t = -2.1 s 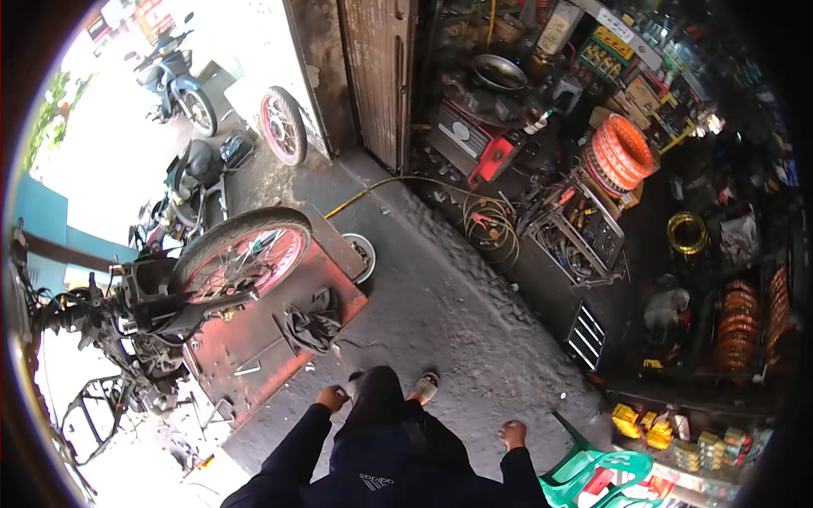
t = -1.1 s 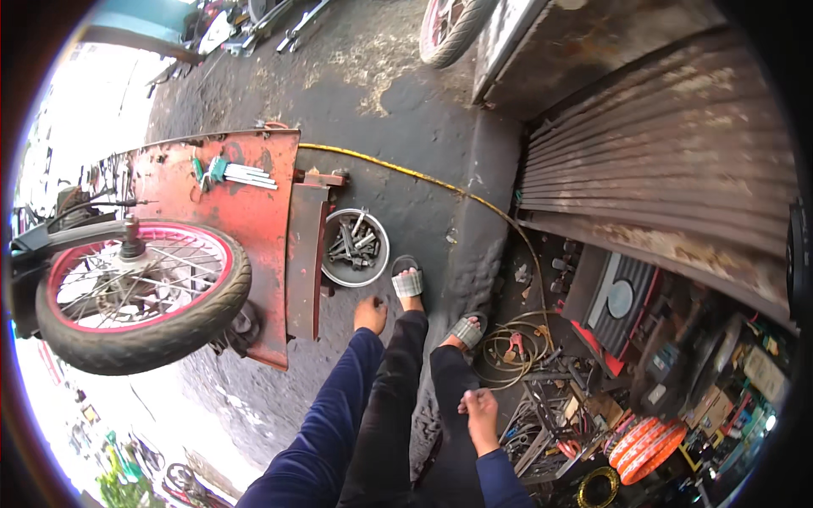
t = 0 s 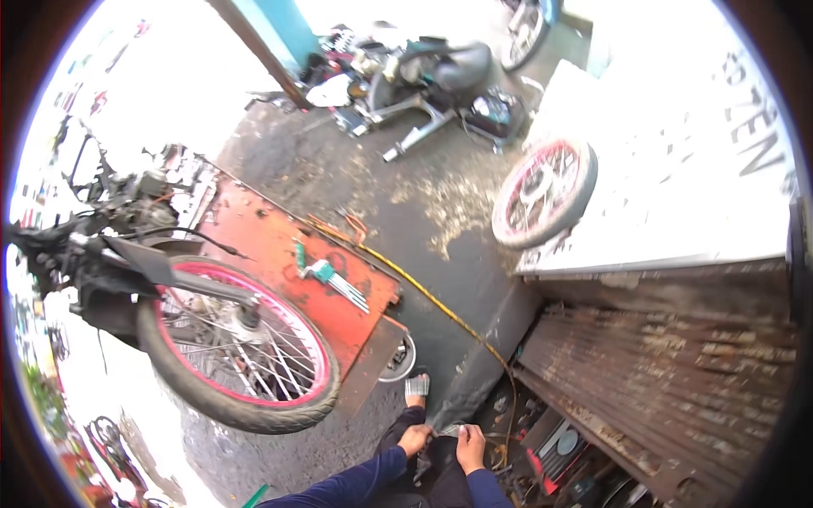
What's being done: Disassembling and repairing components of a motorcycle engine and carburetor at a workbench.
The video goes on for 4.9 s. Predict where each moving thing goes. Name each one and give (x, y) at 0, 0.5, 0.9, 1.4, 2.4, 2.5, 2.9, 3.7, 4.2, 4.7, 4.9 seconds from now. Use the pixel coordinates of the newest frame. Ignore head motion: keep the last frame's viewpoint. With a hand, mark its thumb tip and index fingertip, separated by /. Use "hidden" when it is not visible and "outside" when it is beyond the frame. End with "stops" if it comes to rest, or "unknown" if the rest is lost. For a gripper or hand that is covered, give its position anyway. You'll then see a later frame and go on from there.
small metal wrench: (447, 433) (477, 275) (424, 138) (249, 102) (134, 151) (136, 154) (129, 168) (115, 198) (130, 174) (120, 192) (123, 195)
carburetor with hoses: hidden hidden hidden (131, 242) (137, 185) (136, 188) (143, 195) (155, 209) (148, 201) (146, 205) (141, 207)
left hand: (427, 426)/(432, 432) (437, 277)/(435, 280) (279, 196)/(268, 200) (141, 220)/(125, 254) (126, 187)/(134, 206) (127, 186)/(136, 206) (136, 200)/(141, 220) (143, 220)/(151, 225) (133, 205)/(147, 235) (136, 202)/(147, 225) (132, 192)/(147, 221)
right hand: (460, 429)/(461, 429) (496, 247)/(489, 249) (411, 123)/(405, 130) (241, 95)/(245, 97) (138, 151)/(141, 152) (144, 149)/(146, 151) (162, 168)/(164, 170) (118, 186)/(114, 197) (131, 163)/(130, 170) (116, 186)/(120, 189) (119, 190)/(122, 193)

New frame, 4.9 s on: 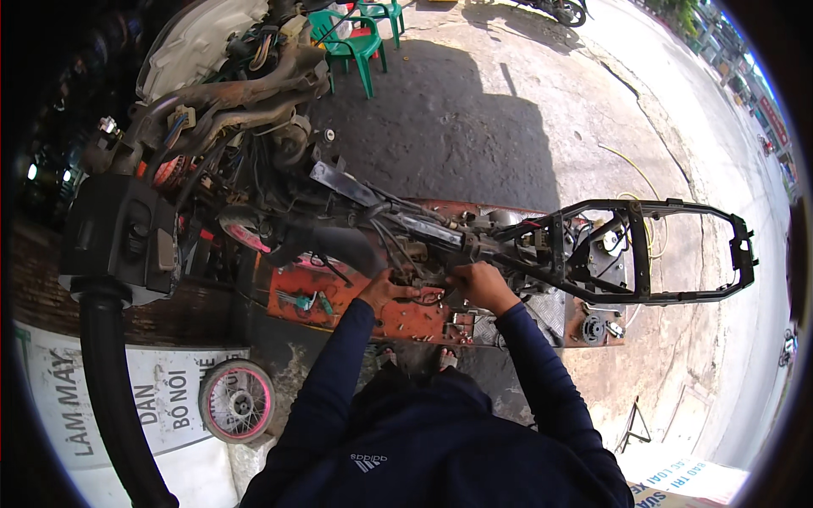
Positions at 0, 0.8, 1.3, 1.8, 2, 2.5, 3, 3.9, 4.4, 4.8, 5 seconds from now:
small metal wrench: (441, 278) (436, 287) (426, 295) (426, 288) (425, 288) (430, 293) (429, 297) (440, 300) (438, 295) (437, 293) (428, 280)
carburetor with hoses: (405, 281) (402, 298) (396, 299) (395, 290) (397, 292) (402, 296) (407, 305) (414, 291) (414, 289) (411, 294) (407, 294)
left hand: (418, 289)/(412, 269) (402, 313)/(407, 292) (401, 325)/(413, 302) (412, 312)/(398, 287) (414, 308)/(387, 286) (410, 309)/(397, 293) (414, 320)/(412, 297) (423, 304)/(403, 288) (424, 304)/(409, 282) (416, 310)/(408, 286) (411, 308)/(414, 280)
right hand: (453, 279)/(457, 277) (456, 292)/(447, 286) (437, 296)/(442, 291) (436, 291)/(443, 287) (434, 292)/(442, 289) (438, 296)/(445, 293) (432, 301)/(447, 288) (447, 300)/(462, 306) (445, 296)/(462, 303) (443, 296)/(457, 296) (446, 275)/(441, 269)

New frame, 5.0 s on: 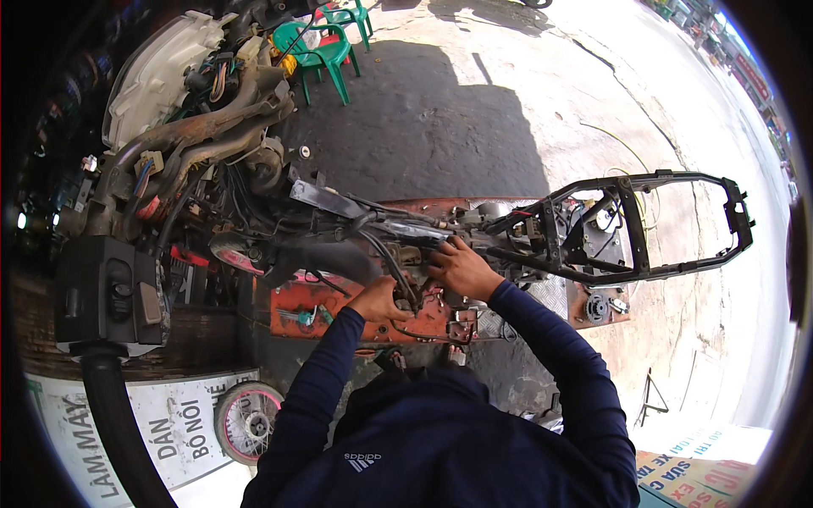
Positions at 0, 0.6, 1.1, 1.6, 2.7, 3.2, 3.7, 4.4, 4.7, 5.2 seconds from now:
small metal wrench: (426, 283) (436, 306) (432, 295) (440, 285) (419, 282) hidden hidden hidden hidden hidden
left hand: (413, 313)/(412, 284) (419, 310)/(398, 293) (413, 317)/(409, 290) (412, 320)/(407, 297) (409, 324)/(406, 296) (415, 318)/(419, 289) (415, 317)/(413, 293) (418, 311)/(415, 281) (416, 314)/(417, 286) (415, 313)/(413, 288)
right hand: (443, 277)/(438, 271) (445, 308)/(454, 311) (449, 290)/(443, 285) (465, 293)/(459, 285) (436, 287)/(426, 280) (416, 308)/(420, 294) (416, 306)/(414, 293) (423, 303)/(426, 287) (422, 305)/(421, 291) (415, 307)/(423, 297)

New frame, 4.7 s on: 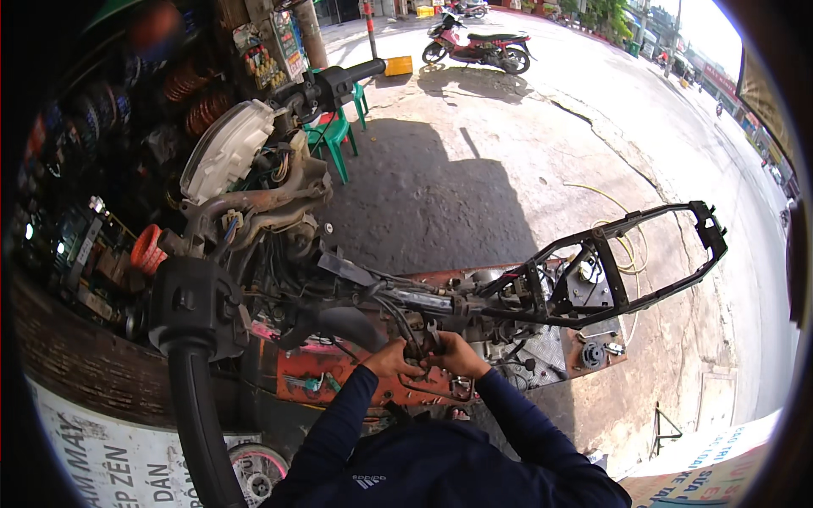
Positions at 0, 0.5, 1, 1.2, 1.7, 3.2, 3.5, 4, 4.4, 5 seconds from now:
right hand: (427, 362)/(425, 349) (421, 363)/(427, 354) (423, 357)/(432, 352) (418, 364)/(428, 358) (420, 363)/(432, 356) (420, 365)/(440, 362) (420, 366)/(439, 361) (421, 364)/(438, 360) (419, 363)/(436, 359) (418, 354)/(417, 344)

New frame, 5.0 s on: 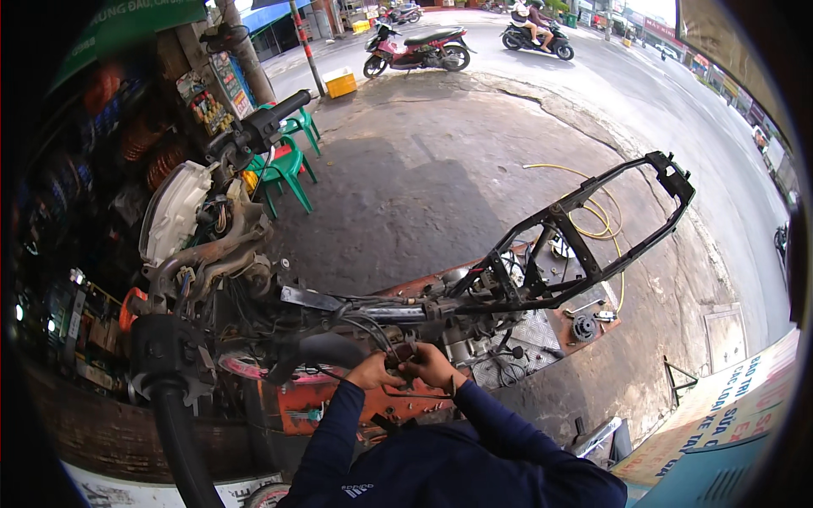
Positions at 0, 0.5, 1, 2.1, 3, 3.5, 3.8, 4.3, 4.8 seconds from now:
carburetor with hoses: (398, 363) (392, 365) (387, 372) (378, 363) (388, 374) (381, 367) (393, 360) (398, 365) (389, 360)
long black-handled screwdriver: hidden hidden hidden (546, 336) (552, 346) (571, 337) (478, 298) (382, 278) (374, 274)
left hand: (405, 384)/(407, 363) (404, 386)/(402, 361) (402, 385)/(394, 366) (391, 374)/(379, 353) (399, 390)/(387, 367) (395, 376)/(373, 356) (412, 373)/(391, 345) (414, 373)/(402, 354) (410, 361)/(393, 357)
right hand: (401, 365)/(397, 356) (419, 341)/(414, 333) (455, 362)/(454, 369) (435, 406)/(440, 400) (564, 362)/(570, 353) (599, 330)/(581, 324) (515, 269)/(486, 271) (382, 214)/(375, 242) (367, 213)/(364, 239)

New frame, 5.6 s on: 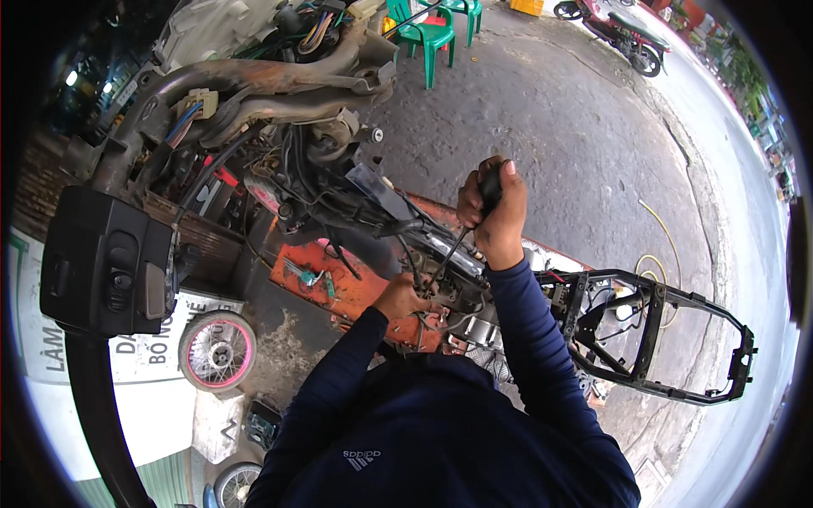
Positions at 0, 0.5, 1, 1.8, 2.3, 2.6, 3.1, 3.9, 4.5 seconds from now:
long black-handled screwdriver: (473, 218) (465, 219) (466, 227) (462, 220) (475, 239) (478, 235) (460, 225) (458, 241) (471, 231)
right hand: (515, 159)/(485, 179) (491, 161)/(471, 183) (475, 201)/(464, 215) (495, 160)/(469, 167) (532, 214)/(480, 186) (538, 193)/(482, 180) (500, 145)/(458, 175) (454, 215)/(478, 204) (467, 179)/(472, 178)

